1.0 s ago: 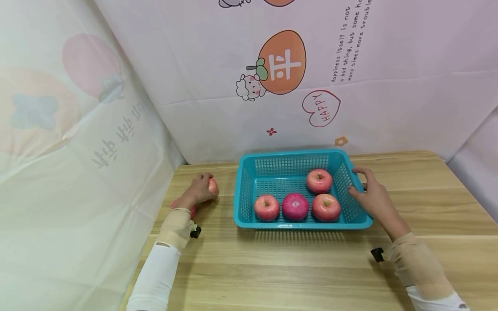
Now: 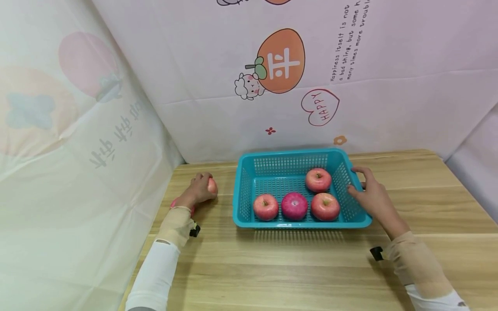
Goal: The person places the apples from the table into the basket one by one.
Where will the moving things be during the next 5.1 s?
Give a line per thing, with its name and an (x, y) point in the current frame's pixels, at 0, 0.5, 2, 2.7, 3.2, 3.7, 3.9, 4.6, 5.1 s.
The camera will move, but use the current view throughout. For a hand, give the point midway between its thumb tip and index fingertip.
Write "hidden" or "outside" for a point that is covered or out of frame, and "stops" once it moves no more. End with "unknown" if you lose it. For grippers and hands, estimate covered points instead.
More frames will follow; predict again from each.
pale red apple: (207, 188) (207, 187) (207, 175) (208, 173) (210, 170) (212, 166) (214, 166) (218, 163) (221, 163)
left hand: (219, 185) (218, 185) (220, 173) (220, 170) (222, 168) (225, 165) (226, 163) (231, 162) (234, 161)

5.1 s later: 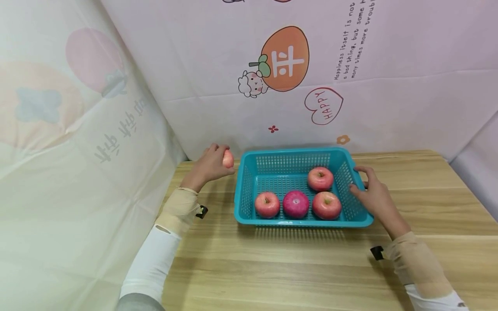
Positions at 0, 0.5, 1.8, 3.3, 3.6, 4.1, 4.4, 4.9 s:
pale red apple: (223, 160) (227, 158) (234, 156) (246, 157) (249, 157) (254, 157) (257, 158) (260, 158)
left hand: (236, 159) (241, 158) (248, 156) (259, 156) (262, 157) (268, 158) (270, 158) (274, 159)

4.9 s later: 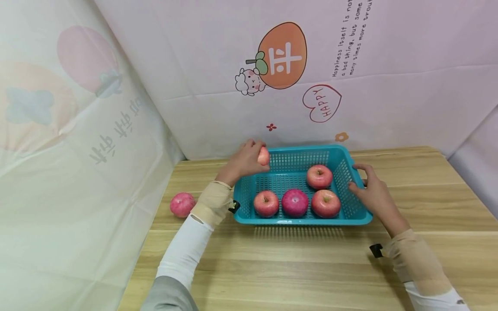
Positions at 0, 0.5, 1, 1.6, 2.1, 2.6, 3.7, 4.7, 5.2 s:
pale red apple: (258, 156) (262, 157) (264, 159) (268, 161) (272, 163) (276, 163) (280, 164) (286, 166) (289, 169)
left hand: (272, 157) (275, 158) (278, 159) (281, 161) (286, 162) (290, 163) (294, 164) (299, 167) (302, 168)

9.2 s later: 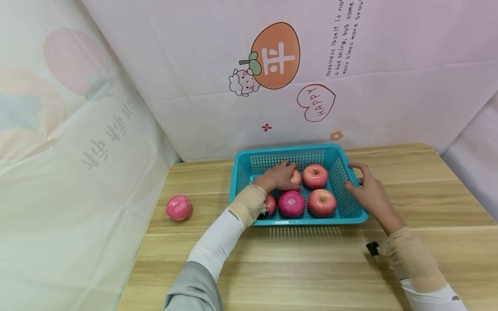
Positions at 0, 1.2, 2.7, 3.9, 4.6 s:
left hand: (305, 176) (301, 171) (287, 167) (268, 170) (260, 168)

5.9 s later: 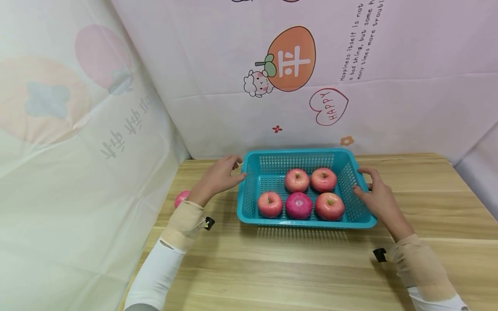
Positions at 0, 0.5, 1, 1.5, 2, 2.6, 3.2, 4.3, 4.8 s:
left hand: (249, 169) (241, 171) (234, 172) (225, 175) (215, 177) (209, 186) (203, 190) (202, 198) (202, 199)

